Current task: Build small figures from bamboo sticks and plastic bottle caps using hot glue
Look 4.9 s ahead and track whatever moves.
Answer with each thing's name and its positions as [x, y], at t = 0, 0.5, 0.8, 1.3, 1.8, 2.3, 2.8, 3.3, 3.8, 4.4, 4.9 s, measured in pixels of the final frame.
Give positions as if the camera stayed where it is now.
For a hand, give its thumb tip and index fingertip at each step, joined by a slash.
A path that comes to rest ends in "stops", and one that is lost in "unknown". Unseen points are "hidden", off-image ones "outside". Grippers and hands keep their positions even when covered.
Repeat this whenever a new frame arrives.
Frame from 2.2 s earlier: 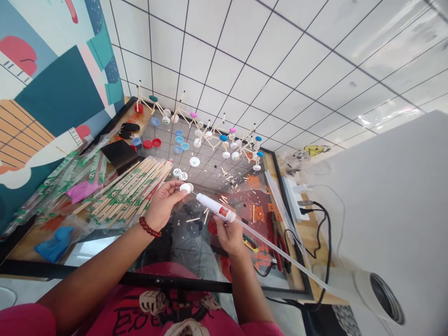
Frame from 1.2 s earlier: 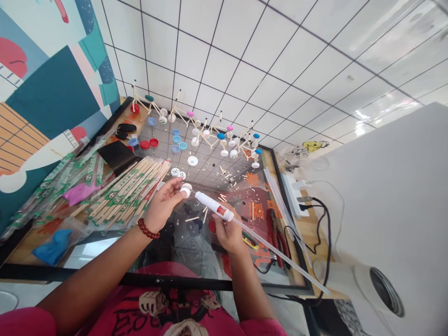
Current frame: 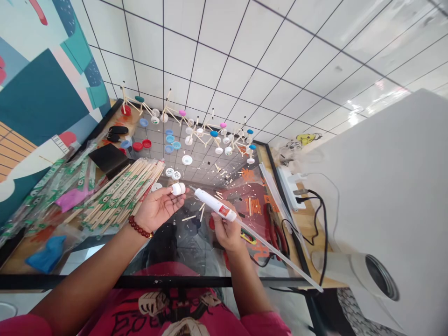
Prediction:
left hand: [175, 189]/[180, 185] [182, 193]/[182, 183] [185, 194]/[183, 184] [185, 194]/[182, 185] [181, 192]/[181, 184] [182, 196]/[184, 190] [180, 192]/[179, 189] [181, 190]/[177, 188] [180, 190]/[175, 187] [175, 192]/[175, 189] [176, 195]/[176, 193]

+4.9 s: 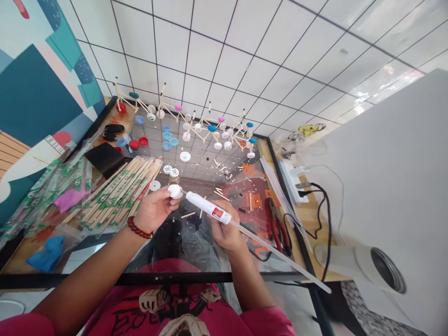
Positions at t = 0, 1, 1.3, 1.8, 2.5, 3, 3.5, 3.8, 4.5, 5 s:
white hot glue gun: [211, 209] [207, 209] [207, 210] [220, 205] [220, 204] [216, 205] [209, 205] [210, 205] [213, 203] [212, 201]
left hand: [174, 193]/[173, 191] [170, 192]/[171, 185] [171, 192]/[172, 186] [171, 192]/[168, 183] [175, 199]/[173, 190] [180, 200]/[183, 189] [179, 201]/[182, 189] [180, 202]/[182, 190] [180, 199]/[180, 185] [176, 193]/[172, 182]

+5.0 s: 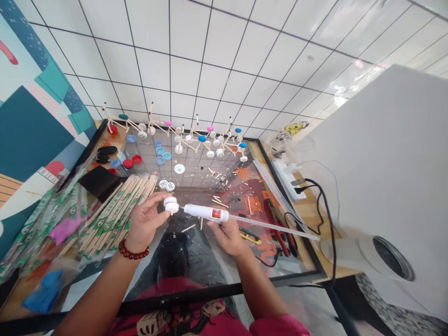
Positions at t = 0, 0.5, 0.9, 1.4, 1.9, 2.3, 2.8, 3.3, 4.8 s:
white hot glue gun: [209, 214] [252, 174] [242, 177] stops
joined pair of white bottle caps: [171, 204] [162, 197] [168, 200] [177, 207] [187, 212] [186, 215] stops
left hand: [173, 209]/[169, 198] [163, 202]/[158, 192] [169, 203]/[163, 193] [173, 209]/[175, 202] [180, 212]/[182, 205] [188, 222]/[184, 206] [188, 220]/[186, 209] [189, 220]/[187, 210] [190, 224]/[189, 215]
right hand: [208, 221]/[203, 214] [243, 182]/[247, 178] [236, 185]/[239, 178] [197, 224]/[202, 204] [187, 220]/[186, 206] [188, 222]/[186, 208] [189, 223]/[189, 209] [188, 222]/[188, 212] [189, 224]/[188, 214]

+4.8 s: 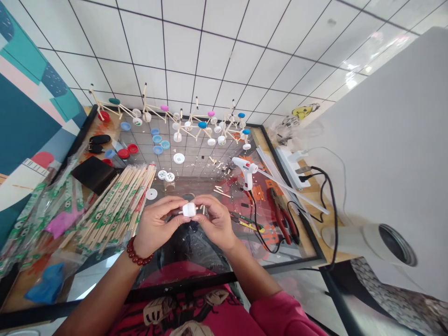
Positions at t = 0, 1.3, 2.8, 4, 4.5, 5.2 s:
joined pair of white bottle caps: [189, 209] [188, 203] [188, 206] [186, 194] [184, 196] [184, 201]
left hand: [191, 215]/[190, 206] [186, 209]/[187, 198] [184, 207]/[190, 201] [190, 209]/[188, 194] [189, 209]/[186, 191] [190, 213]/[182, 198]
right hand: [190, 216]/[189, 206] [190, 211]/[188, 200] [191, 212]/[186, 202] [186, 201]/[184, 187] [185, 202]/[183, 190] [185, 207]/[180, 194]

